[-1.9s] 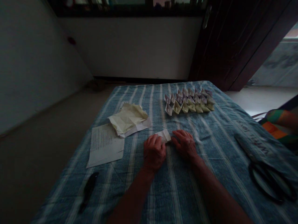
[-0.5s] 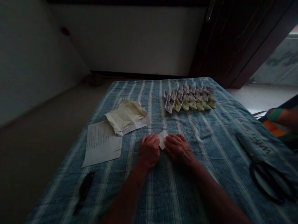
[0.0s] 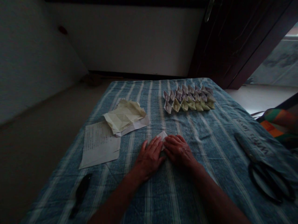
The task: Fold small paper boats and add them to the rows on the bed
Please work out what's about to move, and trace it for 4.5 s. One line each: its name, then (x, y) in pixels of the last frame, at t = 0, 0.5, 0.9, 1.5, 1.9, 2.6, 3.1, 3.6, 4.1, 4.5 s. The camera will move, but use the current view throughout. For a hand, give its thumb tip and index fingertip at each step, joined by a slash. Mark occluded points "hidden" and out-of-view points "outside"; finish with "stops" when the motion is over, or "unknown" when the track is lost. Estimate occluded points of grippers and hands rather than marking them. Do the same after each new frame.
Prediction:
left hand: (164, 154)/(164, 143) (166, 158)/(165, 142) (166, 159)/(166, 144) (166, 160)/(164, 145) (166, 159)/(164, 144) (164, 154)/(163, 144) (162, 154)/(162, 144) (162, 152)/(161, 145) (161, 150)/(161, 144) (157, 146)/(160, 144)
right hand: (165, 149)/(162, 146) (165, 148)/(160, 141) (164, 145)/(160, 139) (162, 145)/(161, 137) (167, 146)/(166, 139) (167, 148)/(167, 142) stops

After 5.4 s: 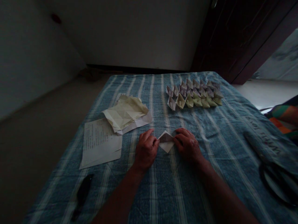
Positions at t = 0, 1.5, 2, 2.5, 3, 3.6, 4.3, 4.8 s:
left hand: (157, 139)/(158, 143) (165, 148)/(168, 141) (174, 155)/(168, 140) (171, 155)/(169, 142) (172, 155)/(169, 141) (166, 157)/(163, 142) (166, 155)/(160, 140) (166, 154)/(159, 140)
right hand: (175, 138)/(172, 141) (173, 139)/(169, 140) (175, 138)/(170, 140) (173, 144)/(166, 143) (169, 147)/(164, 145) (168, 145)/(165, 146) (171, 143)/(169, 147) (173, 142)/(171, 145)

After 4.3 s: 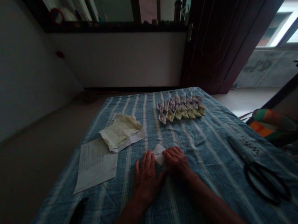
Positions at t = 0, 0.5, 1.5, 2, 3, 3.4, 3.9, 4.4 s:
left hand: (162, 169)/(155, 155) (162, 168)/(154, 155) (162, 157)/(162, 152) (160, 153)/(161, 154) (158, 146)/(160, 150) (158, 149)/(161, 144) (163, 152)/(163, 152) (156, 159)/(160, 155)
right hand: (165, 156)/(164, 160) (167, 155)/(165, 158) (169, 153)/(166, 156) (169, 153)/(166, 154) (169, 150)/(170, 140) (160, 159)/(162, 145) (171, 152)/(165, 151) (169, 155)/(166, 156)

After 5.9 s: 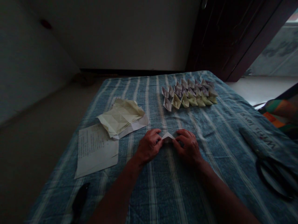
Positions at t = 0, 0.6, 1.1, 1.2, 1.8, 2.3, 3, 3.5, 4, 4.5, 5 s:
left hand: (162, 140)/(162, 143) (161, 140)/(159, 142) (161, 138)/(160, 142) (161, 138)/(160, 142) (175, 153)/(175, 140) (175, 157)/(172, 140) (175, 158)/(173, 141) (176, 163)/(175, 146) (177, 165)/(171, 145) (175, 163)/(169, 144) (175, 161)/(171, 143)
right hand: (174, 140)/(174, 143) (174, 137)/(176, 141) (175, 136)/(176, 140) (175, 136)/(176, 140) (174, 135)/(175, 141) (176, 136)/(177, 140) (178, 139)/(174, 141) (173, 144)/(170, 147) (173, 143)/(170, 148) (172, 143)/(170, 147) (173, 142)/(169, 143)

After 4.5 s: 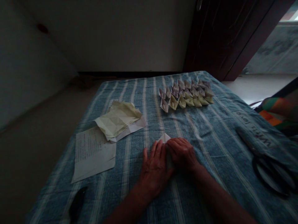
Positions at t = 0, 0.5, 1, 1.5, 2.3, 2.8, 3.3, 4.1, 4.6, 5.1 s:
left hand: (173, 164)/(166, 145) (172, 162)/(168, 144) (173, 162)/(171, 145) (172, 162)/(171, 145) (170, 159)/(171, 143) (172, 159)/(170, 143) (171, 162)/(169, 144) (170, 159)/(166, 143) stops
right hand: (169, 144)/(167, 148) (170, 144)/(166, 144) (171, 143)/(166, 137) (169, 147)/(163, 142) (167, 146)/(166, 150) (170, 150)/(164, 149) (170, 150)/(166, 150) (173, 149)/(169, 150) stops

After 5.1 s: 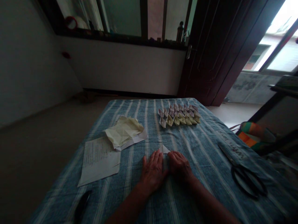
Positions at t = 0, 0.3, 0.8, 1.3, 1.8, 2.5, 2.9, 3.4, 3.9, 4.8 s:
small folded white paper: (164, 150) (164, 150) (164, 150) (165, 150) (165, 150) (165, 151) (164, 150) (159, 152) (155, 163) (154, 180)
left hand: (167, 167)/(163, 154) (167, 168)/(163, 154) (167, 168)/(164, 155) (166, 166)/(164, 154) (161, 158)/(161, 151) (158, 155)/(162, 147) (160, 154)/(161, 148) (159, 161)/(156, 156) (155, 171)/(151, 168) (148, 180)/(146, 182)
right hand: (171, 159)/(167, 159) (172, 157)/(169, 160) (173, 158)/(170, 161) (173, 156)/(170, 159) (175, 155)/(171, 157) (175, 155)/(171, 156) (174, 154)/(171, 155) (173, 157)/(170, 157) (165, 170)/(165, 159) (157, 184)/(156, 189)

